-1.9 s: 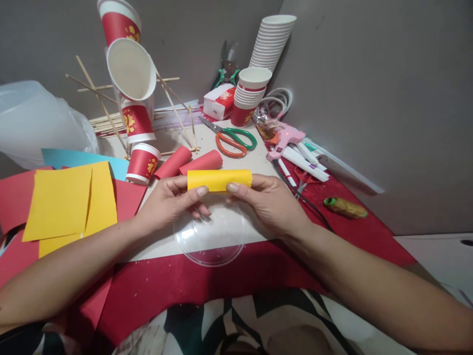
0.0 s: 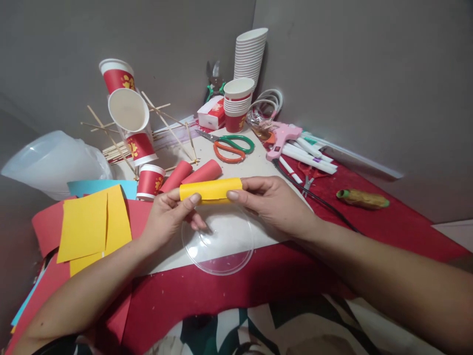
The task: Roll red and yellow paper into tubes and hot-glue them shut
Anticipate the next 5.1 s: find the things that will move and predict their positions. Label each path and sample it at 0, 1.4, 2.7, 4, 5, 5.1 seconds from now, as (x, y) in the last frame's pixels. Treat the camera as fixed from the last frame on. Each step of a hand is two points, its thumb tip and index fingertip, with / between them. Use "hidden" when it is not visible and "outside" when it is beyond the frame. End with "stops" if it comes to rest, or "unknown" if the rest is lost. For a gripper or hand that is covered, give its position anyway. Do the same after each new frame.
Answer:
yellow paper sheet curled into a tube: (211, 190) (222, 204) (228, 215) (235, 185) (227, 220) (227, 219)
left hand: (202, 195)/(206, 197) (209, 238)/(216, 248) (204, 243)/(208, 242) (188, 188)/(190, 175) (195, 221)/(204, 204) (195, 221)/(205, 203)
right hand: (226, 197)/(224, 196) (239, 178)/(235, 180) (235, 219)/(221, 216) (232, 190)/(230, 187) (248, 208)/(245, 202) (247, 206)/(243, 201)

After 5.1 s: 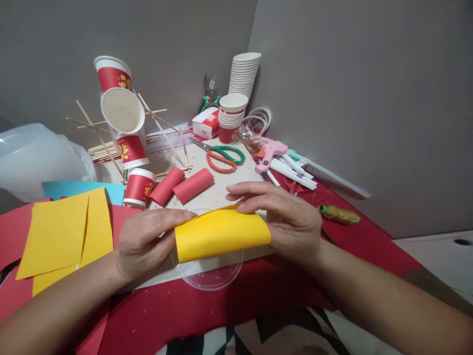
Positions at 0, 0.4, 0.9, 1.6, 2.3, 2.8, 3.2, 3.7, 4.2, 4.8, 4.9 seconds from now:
yellow paper sheet curled into a tube: (222, 233) (222, 234) (221, 229) (213, 209) (229, 236) (228, 245) (228, 240) (228, 239) (227, 232) (214, 209) (212, 214)
left hand: (187, 233)/(200, 215) (183, 235)/(202, 215) (185, 230)/(199, 217) (196, 211)/(196, 206) (191, 235)/(204, 221) (194, 246)/(210, 225) (195, 250)/(206, 223) (193, 249)/(201, 219) (191, 233)/(201, 220) (201, 213)/(203, 211) (204, 217)/(205, 217)
right hand: (241, 219)/(239, 214) (239, 219)/(237, 218) (232, 220)/(237, 215) (224, 212)/(226, 204) (226, 228)/(223, 216) (237, 241)/(234, 224) (235, 233)/(233, 228) (238, 232)/(240, 227) (231, 224)/(240, 217) (219, 219)/(214, 212) (218, 224)/(217, 217)

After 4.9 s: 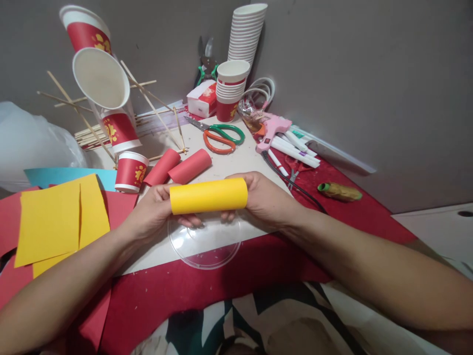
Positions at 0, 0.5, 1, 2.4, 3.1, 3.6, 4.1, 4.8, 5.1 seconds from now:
yellow paper sheet curled into a tube: (208, 196) (210, 213) (217, 227) (213, 208) (214, 207) (218, 173) (211, 178) (209, 194) (208, 194)
left hand: (200, 200)/(202, 200) (200, 217)/(199, 214) (202, 231)/(207, 218) (182, 225)/(197, 216) (186, 217)/(201, 212) (173, 189)/(174, 167) (192, 189)/(200, 193) (189, 193)/(196, 196) (192, 195)/(198, 199)
right hand: (215, 206)/(214, 200) (217, 216)/(214, 204) (223, 216)/(218, 216) (230, 166)/(222, 186) (223, 184)/(208, 179) (236, 161)/(229, 157) (233, 166)/(226, 169) (339, 86)/(326, 81) (264, 131)/(273, 137)

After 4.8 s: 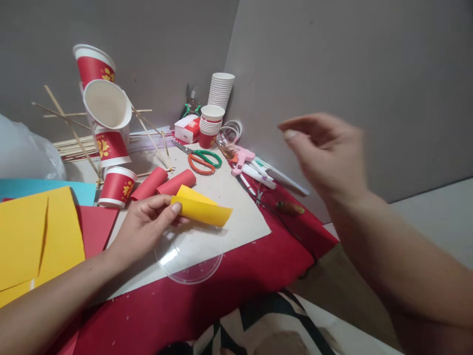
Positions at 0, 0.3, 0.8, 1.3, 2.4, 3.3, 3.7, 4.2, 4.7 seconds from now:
yellow paper sheet curled into a tube: (201, 207) (200, 207) (197, 209) (197, 206) (201, 215) (198, 219) (195, 216) (191, 198) (189, 181)
pink hot glue gun: (242, 157) (241, 155) (250, 145) hidden (264, 128) (245, 32) (242, 40) (259, 173) (244, 195)
small clear bag of rubber bands: (228, 148) (228, 148) (233, 145) hidden (237, 148) (194, 78) (184, 128) stops
left hand: (184, 206)/(189, 210) (187, 208)/(191, 212) (190, 215)/(195, 218) (191, 215)/(194, 221) (197, 231)/(203, 237) (194, 233)/(196, 243) (193, 230)/(189, 242) (174, 197)/(179, 201) (170, 190)/(176, 192)
right hand: (284, 137)/(277, 133) (239, 160)/(245, 165) (247, 157)/(258, 150) unknown

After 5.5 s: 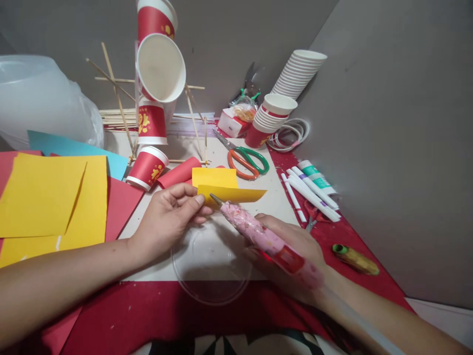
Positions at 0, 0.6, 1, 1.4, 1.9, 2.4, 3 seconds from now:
pink hot glue gun: (268, 243) (259, 240) (258, 242) (259, 242) (261, 241) (262, 239) (265, 236)
left hand: (213, 196)/(203, 199) (215, 200)/(214, 203) (216, 200)/(215, 204) (216, 200)/(214, 203) (214, 198)/(212, 203) (211, 196)/(208, 199) (208, 195)/(204, 198)
right hand: (236, 244)/(248, 243) (234, 241)/(245, 243) (233, 242)/(245, 245) (232, 240)/(249, 247) (233, 238)/(248, 245) (236, 236)/(247, 244) (240, 233)/(249, 240)

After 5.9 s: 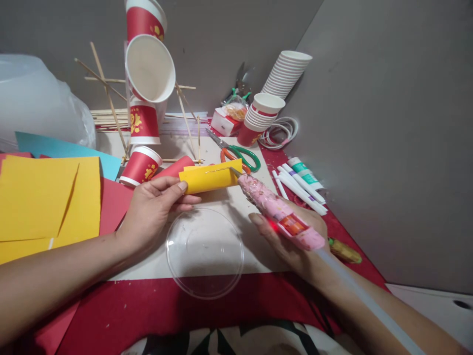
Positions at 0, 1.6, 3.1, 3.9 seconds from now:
yellow paper sheet curled into a tube: (211, 177) (226, 172) (238, 218) (229, 210)
pink hot glue gun: hidden (267, 197) (252, 189) (252, 189)
left hand: (188, 183)/(188, 188) (180, 186)/(179, 181) (206, 215)/(207, 228) (203, 209)/(206, 222)

